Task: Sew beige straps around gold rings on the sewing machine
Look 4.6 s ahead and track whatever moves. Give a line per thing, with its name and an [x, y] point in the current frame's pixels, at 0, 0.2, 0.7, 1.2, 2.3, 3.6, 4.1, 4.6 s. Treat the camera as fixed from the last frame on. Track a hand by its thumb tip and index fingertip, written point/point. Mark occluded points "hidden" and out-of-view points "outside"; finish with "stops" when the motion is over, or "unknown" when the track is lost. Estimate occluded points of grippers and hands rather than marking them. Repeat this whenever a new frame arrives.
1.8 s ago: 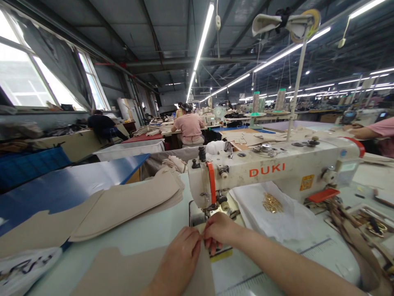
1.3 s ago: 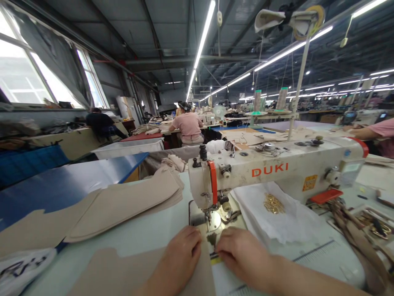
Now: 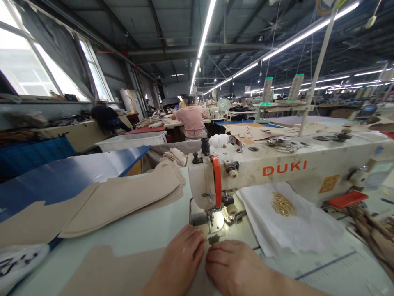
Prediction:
beige fabric panel: [140, 274] [140, 276] [139, 279] [137, 282] [156, 256] [149, 265] [155, 259] [153, 260]
beige strap loop with gold ring: hidden hidden [205, 240] [205, 240] [211, 220] [210, 225] stops
left hand: [201, 241]/[206, 248] [200, 241]/[206, 246] [202, 244]/[207, 248] [200, 247]/[210, 246] [208, 226]/[216, 224] unknown
right hand: [208, 275]/[210, 276] [209, 276]/[210, 276] [211, 266]/[205, 262] [209, 266]/[206, 260] [216, 240]/[213, 237] [215, 251]/[214, 247] [214, 243]/[211, 241] [215, 243]/[210, 242]

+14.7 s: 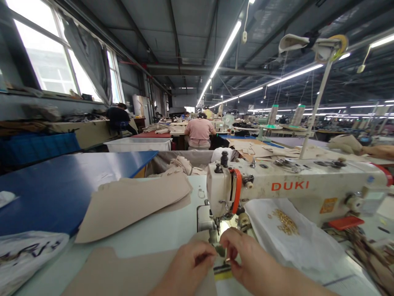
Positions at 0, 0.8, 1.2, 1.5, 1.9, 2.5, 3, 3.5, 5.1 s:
short beige strap: [215, 257] [215, 266] [215, 265] [215, 263] [220, 268] [208, 252] [208, 261] [209, 263] [213, 254]
gold ring: [226, 256] [224, 268] [219, 267] [219, 264] [217, 265] [212, 252] [212, 258] [210, 256] [214, 252]
left hand: [213, 259]/[218, 264] [215, 272]/[213, 269] [215, 268]/[213, 267] [215, 265]/[213, 264] [217, 268]/[215, 269] [209, 238]/[208, 253] [217, 259]/[207, 258] [204, 267]/[203, 261] unknown
right hand: [240, 266]/[225, 255] [225, 289]/[220, 255] [221, 274]/[220, 261] [224, 266]/[223, 258] [224, 267]/[221, 261] [214, 258]/[213, 255] [214, 260]/[215, 260] [211, 282]/[214, 265] [215, 255]/[213, 259]

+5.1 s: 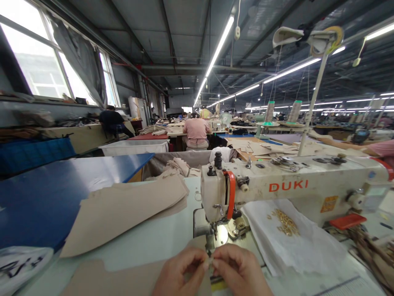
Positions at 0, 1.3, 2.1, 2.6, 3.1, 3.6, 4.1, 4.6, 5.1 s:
beige fabric panel: [132, 281] outside outside outside [138, 295] outside outside outside outside
right hand: [212, 263]/[210, 268] [213, 262]/[212, 265] [219, 268]/[218, 275] outside outside outside outside [215, 289]/[213, 282] [214, 292]/[214, 285]

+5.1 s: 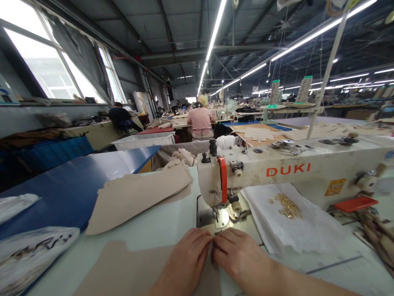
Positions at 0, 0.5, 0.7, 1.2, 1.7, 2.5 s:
beige fabric panel: [148, 271] [165, 244] [165, 243] [167, 239] [164, 246] [165, 239]
short beige strap: [213, 237] [217, 220] stops
left hand: [208, 246]/[218, 244] [213, 223]/[221, 224] [213, 221]/[221, 222] [212, 219]/[220, 221] [210, 227]/[218, 220] [209, 228]/[217, 221]
right hand: [216, 265]/[216, 259] [220, 242]/[220, 235] [221, 238]/[220, 234] [220, 237]/[219, 232] [220, 249]/[222, 246] [220, 244]/[222, 242]

